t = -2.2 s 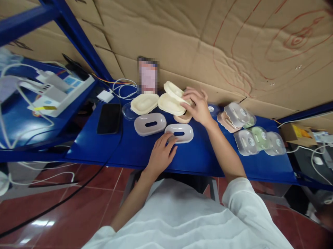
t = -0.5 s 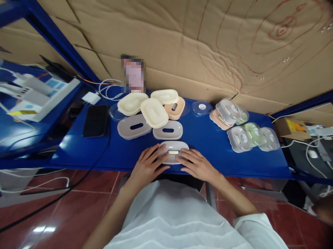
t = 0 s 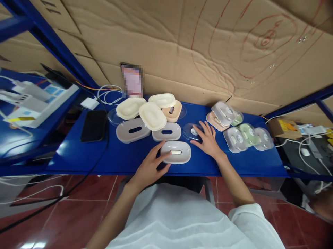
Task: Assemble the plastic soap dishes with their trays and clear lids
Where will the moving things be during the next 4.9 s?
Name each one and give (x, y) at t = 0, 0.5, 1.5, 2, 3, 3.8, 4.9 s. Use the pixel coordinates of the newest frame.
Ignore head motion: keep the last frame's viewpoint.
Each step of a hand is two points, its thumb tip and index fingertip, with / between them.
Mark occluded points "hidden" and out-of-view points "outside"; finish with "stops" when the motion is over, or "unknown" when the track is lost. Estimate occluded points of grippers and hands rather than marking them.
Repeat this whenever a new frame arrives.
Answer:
lilac slotted soap tray: (176, 152) (178, 152) (180, 155) (255, 134) (248, 120) stops
peach slotted soap tray: (173, 111) (173, 111) (173, 111) (173, 111) (173, 111) (206, 134) (208, 131)
cream soap dish base: (152, 116) (152, 116) (152, 116) (154, 116) (176, 157) (180, 148) (172, 150)
clear lid with sticker: (193, 131) (179, 150) (181, 153) (255, 132) (248, 118) stops
left hand: (168, 163)/(172, 154) (175, 163)/(171, 141) (173, 163)/(174, 146) (159, 140)/(159, 127) (172, 168)/(180, 166) (173, 159)/(175, 155) (164, 161)/(165, 160)
right hand: (191, 139)/(191, 126) (179, 165)/(175, 153) (181, 167)/(177, 155) (246, 141)/(263, 133) (185, 132)/(177, 125) (203, 147)/(205, 142) (178, 119)/(170, 116)

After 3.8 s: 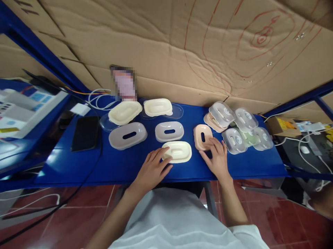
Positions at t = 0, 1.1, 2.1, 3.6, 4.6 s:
lilac slotted soap tray: (170, 131) (170, 131) (170, 131) (180, 162) (183, 155)
cream soap dish base: (177, 151) (169, 154) (183, 162) hidden hidden
clear lid with sticker: (174, 111) (174, 111) (174, 111) (174, 112) (184, 153)
left hand: (170, 164)/(172, 160) (160, 167)/(161, 166) (172, 177)/(175, 174) (172, 170)/(175, 167) (176, 168)/(182, 158)
right hand: (201, 150)/(203, 144) (173, 122)/(165, 119) (186, 149)/(179, 142) (183, 121)/(180, 117) (190, 166)/(185, 152)

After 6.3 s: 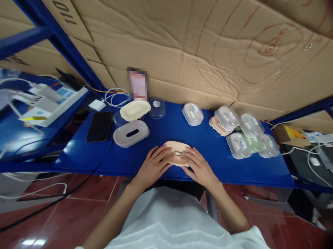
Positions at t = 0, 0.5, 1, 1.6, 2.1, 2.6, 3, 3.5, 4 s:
lilac slotted soap tray: (131, 133) (131, 133) (131, 133) (131, 133) (131, 133) (171, 146) (193, 143) (173, 146) (182, 147)
peach slotted soap tray: (177, 153) (180, 152) (163, 158) (176, 154) (178, 155) (212, 138) stops
cream soap dish base: (135, 110) (135, 110) (135, 110) (135, 110) (135, 110) (135, 110) (148, 120) hidden hidden
clear lid with sticker: (157, 109) (157, 109) (163, 114) (176, 152) (178, 154) (212, 137) stops
clear lid with sticker: (120, 118) (120, 118) (120, 118) (120, 118) (120, 118) (120, 118) (120, 118) (120, 118) (154, 133)
left hand: (169, 163)/(175, 156) (172, 162)/(178, 159) (155, 169)/(159, 164) (169, 163)/(173, 148) (168, 163)/(169, 148) (161, 158)/(172, 151) (144, 131)/(148, 129) (158, 151)/(162, 140) (153, 143)/(157, 136)
right hand: (183, 167)/(178, 158) (188, 169)/(184, 158) (160, 130)/(162, 117) (182, 169)/(177, 158) (184, 169)/(178, 160) (176, 161)/(169, 149) (194, 156)/(192, 147) (175, 159)/(172, 151) (186, 160)/(184, 149)

